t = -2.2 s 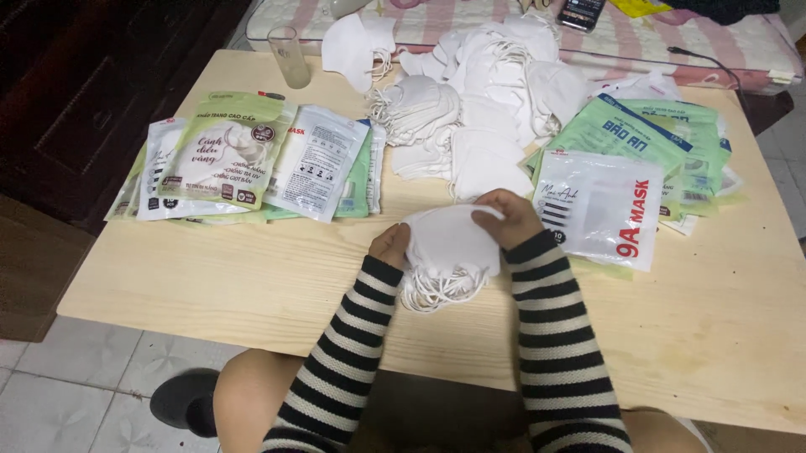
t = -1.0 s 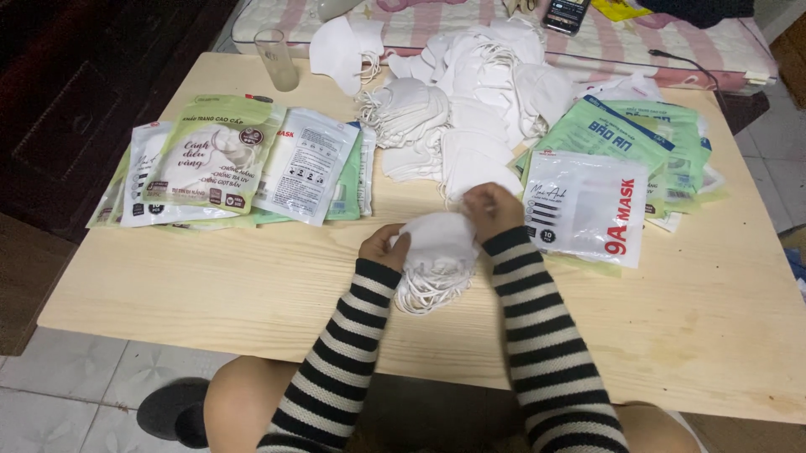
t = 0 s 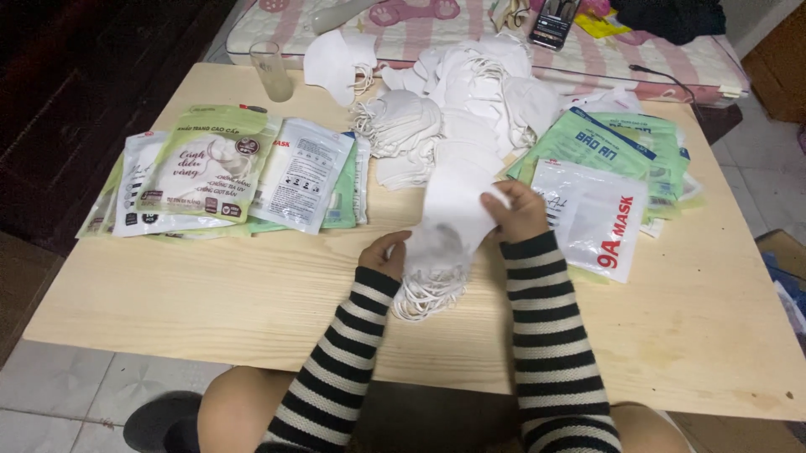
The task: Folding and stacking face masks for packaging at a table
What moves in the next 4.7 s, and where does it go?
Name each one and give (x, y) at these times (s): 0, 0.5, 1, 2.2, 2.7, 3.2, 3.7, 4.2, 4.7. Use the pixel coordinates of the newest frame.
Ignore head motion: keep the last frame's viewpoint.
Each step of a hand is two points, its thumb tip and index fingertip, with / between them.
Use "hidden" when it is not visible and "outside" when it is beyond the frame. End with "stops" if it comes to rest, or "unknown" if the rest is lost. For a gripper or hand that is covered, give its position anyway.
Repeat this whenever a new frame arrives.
white face mask: (458, 211) (433, 251) hidden hidden hidden hidden hidden hidden hidden
white face mask: hidden (465, 168) (464, 174) (435, 247) hidden hidden hidden hidden hidden
white face mask: hidden hidden hidden (462, 165) (459, 169) (464, 187) (445, 250) (457, 236) (440, 247)
left hand: (400, 245)/(408, 232) (401, 241)/(405, 239) (403, 245)/(404, 243) (407, 241)/(406, 239) (407, 245)/(404, 239) (404, 243)/(409, 229) (406, 230)/(412, 233) (401, 242)/(404, 218) (409, 239)/(412, 236)
right hand: (484, 192)/(489, 186) (462, 200)/(464, 194) (464, 194)/(490, 168) (452, 197)/(452, 190) (464, 177)/(483, 148) (488, 165)/(497, 153) (456, 228)/(464, 216) (471, 212)/(477, 201) (466, 185)/(467, 181)

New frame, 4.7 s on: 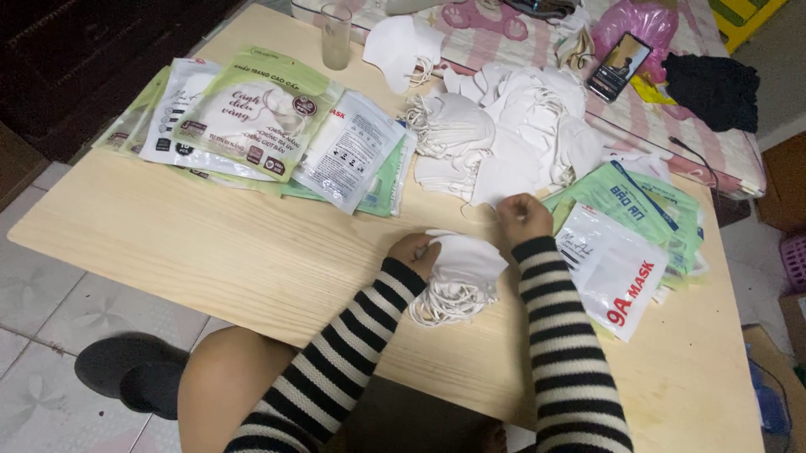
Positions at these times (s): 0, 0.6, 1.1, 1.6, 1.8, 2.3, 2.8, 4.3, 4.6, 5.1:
stack of white face masks: (458, 276) (460, 277) (460, 277) (459, 277) (456, 287) (449, 275) (490, 207) (488, 199) stops
small stack of white face masks: hidden hidden (506, 187) (503, 208) (468, 255) (387, 201) (403, 211) (424, 259) (438, 282) (435, 280)
white face mask: hidden hidden hidden hidden hidden hidden hidden (486, 264) (446, 285) hidden
left hand: (439, 242)/(439, 239) (439, 246)/(441, 240) (436, 248)/(446, 242) (437, 231)/(444, 241) (440, 233)/(442, 237) (348, 199)/(358, 195) (360, 201)/(369, 197) (402, 240)/(409, 237) (414, 249)/(424, 249) (410, 247)/(418, 244)
right hand: (502, 205)/(505, 201) (503, 196)/(515, 186) (500, 199)/(538, 173) (524, 196)/(528, 192) (485, 236)/(488, 227) (453, 270)/(466, 228) (495, 207)/(520, 184) (502, 242)/(507, 234) (452, 264)/(455, 255) (483, 232)/(504, 214)

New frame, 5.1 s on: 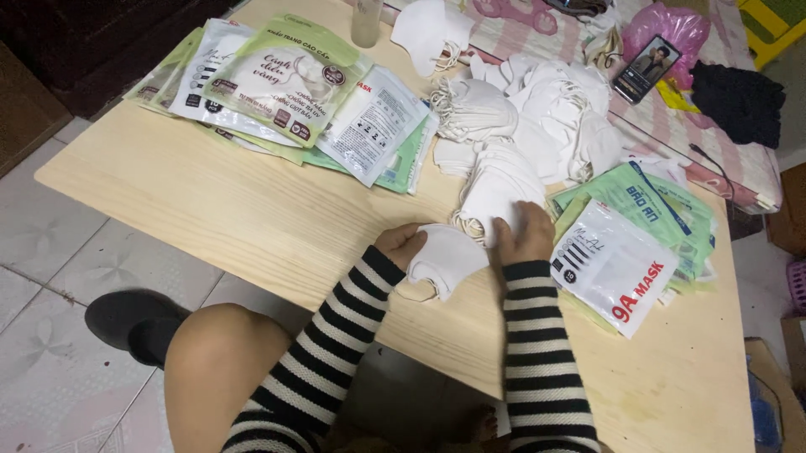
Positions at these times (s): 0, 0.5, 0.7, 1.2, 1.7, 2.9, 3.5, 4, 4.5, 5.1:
small stack of white face masks: (445, 259) (438, 253) (430, 244) (443, 252) (446, 250) (442, 252) (439, 251) (430, 257) (442, 263) (447, 264)
white face mask: (500, 199) (494, 209) (505, 211) (448, 248) hidden hidden hidden hidden hidden hidden
white face mask: hidden hidden hidden hidden (502, 196) (446, 245) hidden hidden hidden hidden
white face mask: hidden hidden hidden hidden hidden hidden (442, 244) (464, 235) (448, 260) hidden
left hand: (423, 225)/(430, 223) (414, 221)/(423, 219) (408, 218)/(416, 215) (417, 218)/(427, 217) (421, 222)/(429, 219) (412, 217)/(418, 214) (419, 218)/(423, 215) (419, 221)/(423, 220) (424, 221)/(430, 220) (429, 233)/(433, 228)
right hand: (496, 217)/(519, 201) (519, 217)/(526, 220) (550, 210)/(558, 210) (477, 230)/(482, 228) (504, 219)/(513, 214) (481, 229)/(489, 220) (467, 235)/(475, 225) (496, 220)/(501, 212) (465, 237)/(469, 232) (504, 238)/(505, 228)

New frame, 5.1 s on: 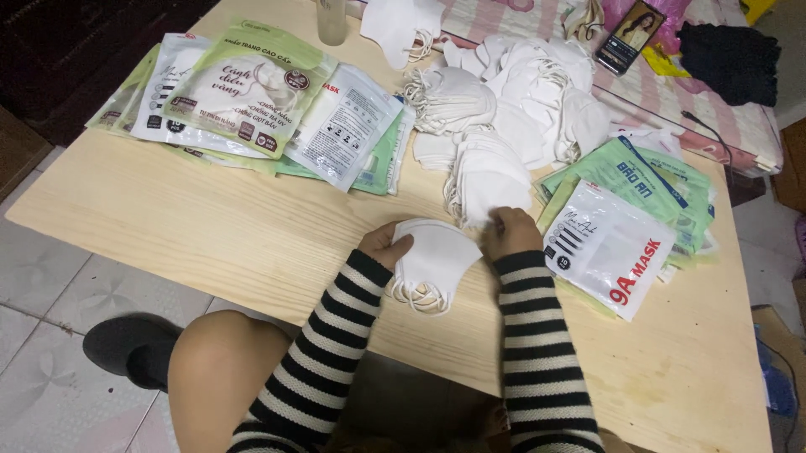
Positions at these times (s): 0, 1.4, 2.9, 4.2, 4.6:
white face mask: (492, 191) (445, 263) hidden hidden hidden
right hand: (492, 228)/(492, 217) (459, 244)/(461, 220) (435, 245)/(436, 221) (435, 244)/(439, 224) (467, 233)/(485, 194)

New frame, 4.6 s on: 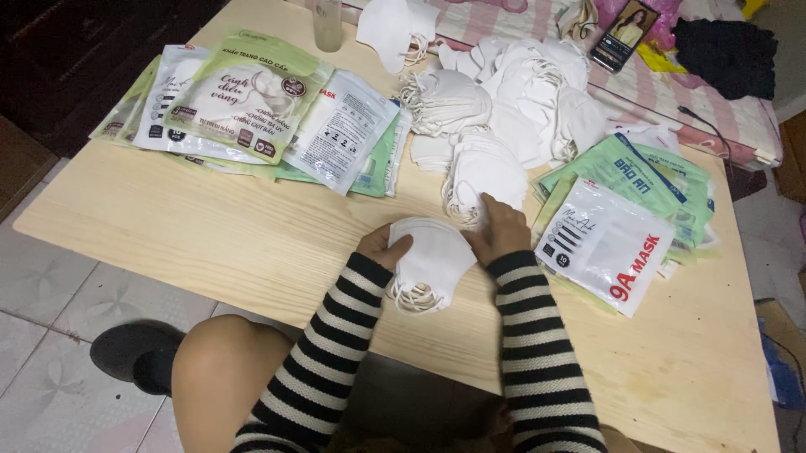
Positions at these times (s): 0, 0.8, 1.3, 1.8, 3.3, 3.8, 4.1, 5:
white face mask: (490, 186) (485, 199) (475, 238) (429, 251) hidden hidden hidden hidden
white face mask: hidden hidden hidden (488, 187) (458, 251) (436, 253) hidden hidden
white face mask: hidden hidden hidden hidden hidden (487, 186) (486, 193) (432, 252)
left hand: (410, 232)/(412, 230) (411, 230)/(410, 229) (407, 228)/(407, 228) (412, 226)/(404, 226) (405, 228)/(408, 225) (410, 239)/(398, 205) (414, 245)/(425, 238) (409, 234)/(409, 233)
right hand: (465, 233)/(482, 194) (482, 226)/(513, 194) (483, 220)/(489, 210) (459, 221)/(463, 212) (468, 235)/(470, 226) (471, 218)/(474, 210) (480, 222)/(488, 208) (458, 241)/(457, 224)

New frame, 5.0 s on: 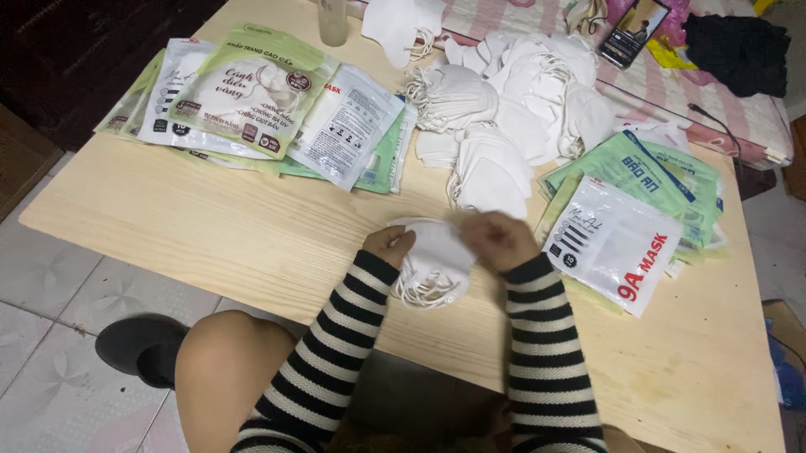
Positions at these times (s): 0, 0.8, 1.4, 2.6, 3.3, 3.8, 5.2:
white face mask: (494, 186) (492, 197) (444, 243) hidden hidden hidden hidden
white face mask: hidden hidden (496, 175) (495, 176) (457, 244) (447, 249) hidden
left hand: (414, 232)/(414, 231) (410, 230)/(418, 222) (405, 217)/(412, 212) (411, 228)/(416, 228) (406, 224)/(414, 225) (408, 226)/(413, 227) (417, 228)/(421, 226)
right hand: (463, 240)/(463, 223) (519, 201)/(525, 198) (472, 223)/(474, 216) (518, 181)/(527, 178) (479, 229)/(486, 211) (468, 236)/(472, 219) (465, 221)/(466, 220)

